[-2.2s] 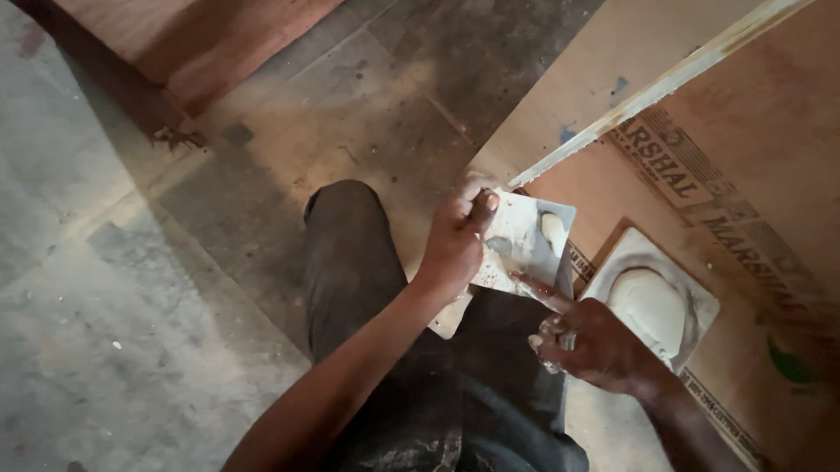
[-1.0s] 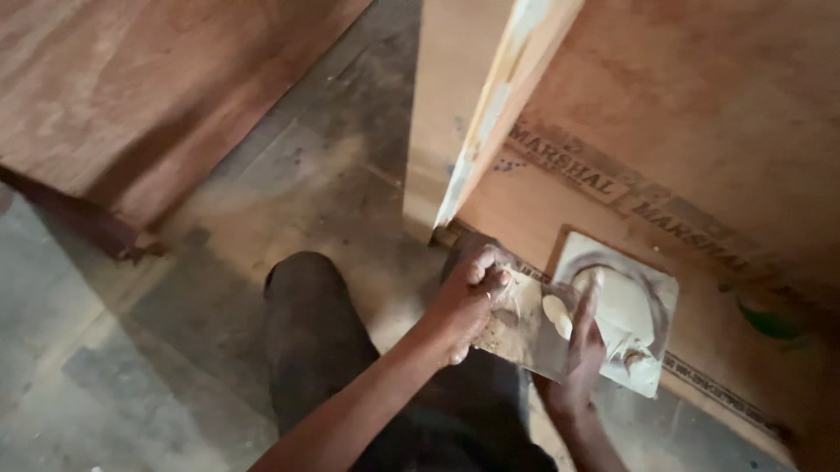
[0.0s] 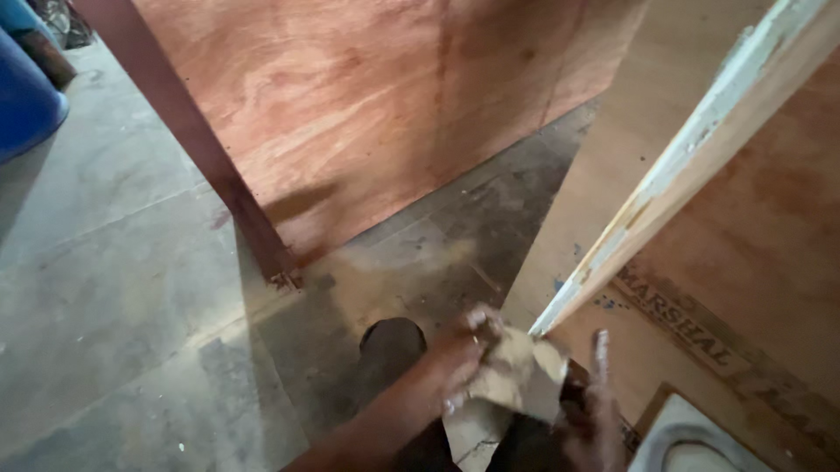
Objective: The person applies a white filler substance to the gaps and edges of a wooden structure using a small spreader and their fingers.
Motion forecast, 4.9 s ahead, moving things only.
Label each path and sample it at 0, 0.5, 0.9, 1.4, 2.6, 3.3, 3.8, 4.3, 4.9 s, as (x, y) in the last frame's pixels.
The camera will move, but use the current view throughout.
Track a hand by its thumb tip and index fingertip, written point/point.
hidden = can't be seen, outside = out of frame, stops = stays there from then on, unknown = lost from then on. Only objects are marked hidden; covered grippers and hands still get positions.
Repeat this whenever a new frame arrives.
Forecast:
metal putty scraper: (520, 375) (547, 397) (567, 386) (550, 399) (634, 405) outside outside outside outside
square white tray of filler: (689, 448) (689, 448) (689, 448) (689, 448) (689, 448) outside outside outside (754, 470)
left hand: (503, 321)/(512, 322) (529, 351)/(534, 350) (535, 346)/(546, 341) (524, 352)/(533, 356) (607, 398)/(601, 395) outside/(610, 469) outside/(615, 461) outside/(625, 459) (653, 463)/(647, 447)
right hand: (547, 383)/(579, 342) (546, 371)/(579, 332) (523, 368)/(551, 326) (535, 360)/(565, 318) (610, 433)/(623, 410) outside outside outside outside

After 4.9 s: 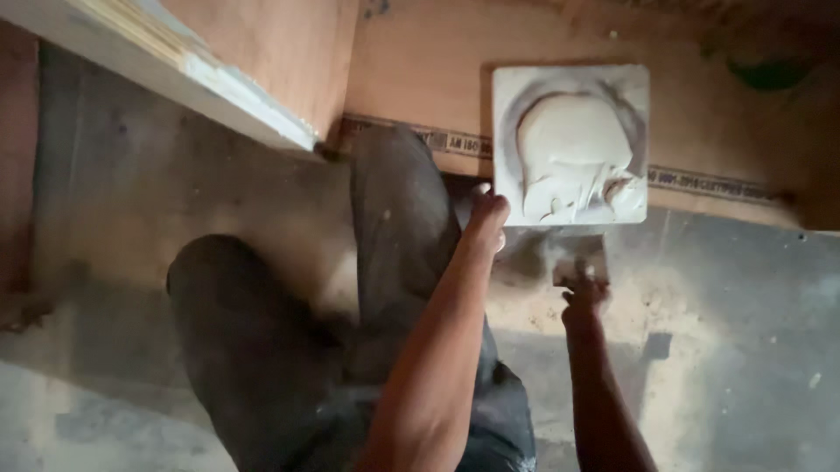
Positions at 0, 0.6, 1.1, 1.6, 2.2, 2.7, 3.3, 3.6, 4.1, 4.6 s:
metal putty scraper: (577, 260) (535, 250) (542, 228) (527, 228) (522, 265) (542, 244) (535, 209) (539, 232) (569, 233) (562, 213)
square white tray of filler: (571, 146) (554, 189) (549, 184) stops
left hand: (499, 200)/(492, 185) (485, 230)/(475, 225) (476, 227)/(466, 224) (482, 232)/(468, 222) (485, 237)/(463, 222) (483, 235)/(465, 222) (475, 224)/(475, 226) (469, 224)/(479, 236) (484, 224)/(466, 213) (478, 225)/(465, 218)
right hand: (580, 264)/(583, 271) (557, 254)/(556, 241) (550, 240)/(541, 227) (532, 233)/(513, 231) (537, 269)/(520, 262) (549, 250)/(528, 243) (541, 215)/(520, 206) (543, 242)/(521, 233) (566, 245)/(553, 232) (558, 229)/(548, 209)

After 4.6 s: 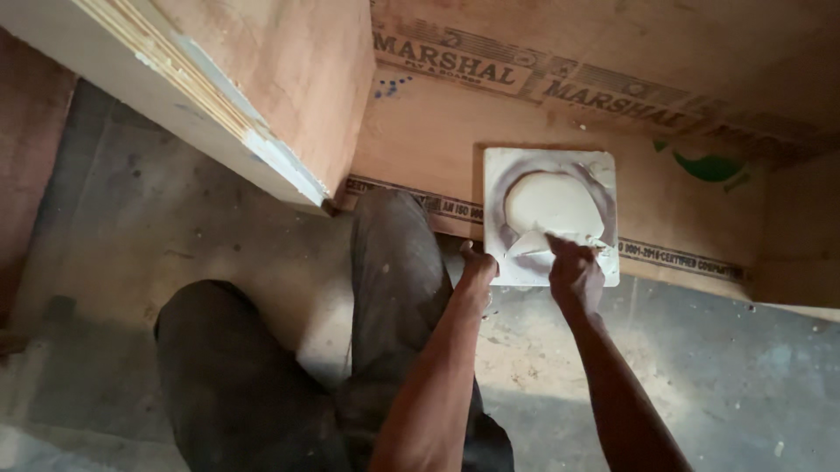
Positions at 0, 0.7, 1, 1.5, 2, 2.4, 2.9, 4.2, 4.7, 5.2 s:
metal putty scraper: (567, 245) (535, 262) (538, 266) (560, 256) (541, 252) (528, 272) (531, 254) (572, 244) (582, 264) (595, 270)
left hand: (486, 253)/(473, 245) (483, 247)/(476, 243) (482, 244)/(478, 243) (479, 241)/(479, 243) (476, 239)/(481, 244) (476, 236)/(477, 238) (482, 243)/(474, 239) (490, 246)/(476, 230) stops
right hand: (563, 260)/(554, 240) (537, 266)/(522, 263) (538, 273)/(522, 261) (564, 259)/(546, 251) (545, 251)/(525, 247) (543, 278)/(524, 265) (531, 260)/(515, 248) (556, 260)/(546, 245) (582, 287)/(579, 271) (603, 276)/(598, 263)

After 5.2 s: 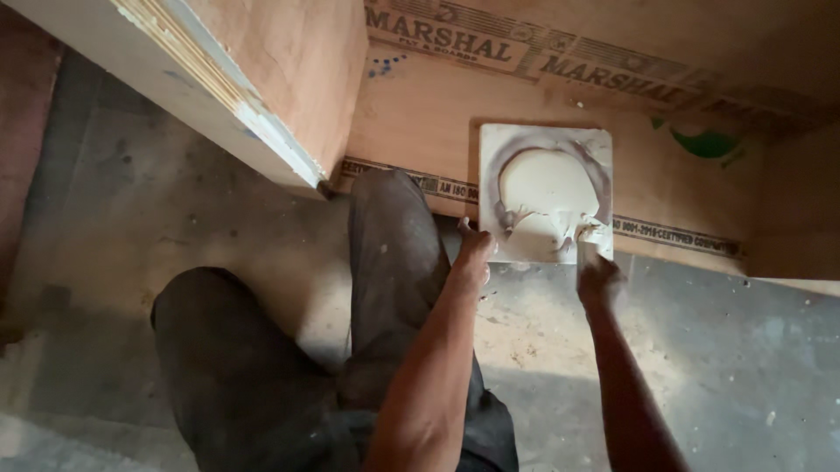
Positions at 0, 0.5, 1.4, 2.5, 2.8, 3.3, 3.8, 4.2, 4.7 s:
metal putty scraper: (588, 260) (542, 239) (550, 256) hidden hidden hidden hidden hidden hidden
square white tray of filler: (546, 193) (535, 205) (534, 213) (686, 335) outside hidden hidden hidden hidden
left hand: (486, 233)/(467, 225) (460, 235)/(467, 244) (501, 264)/(491, 259) (478, 352)/(473, 299) outside/(407, 452) unknown
right hand: (595, 265)/(591, 252) (536, 251)/(526, 244) (566, 273)/(568, 258) (642, 255)/(625, 231) (776, 373)/(737, 303) unknown

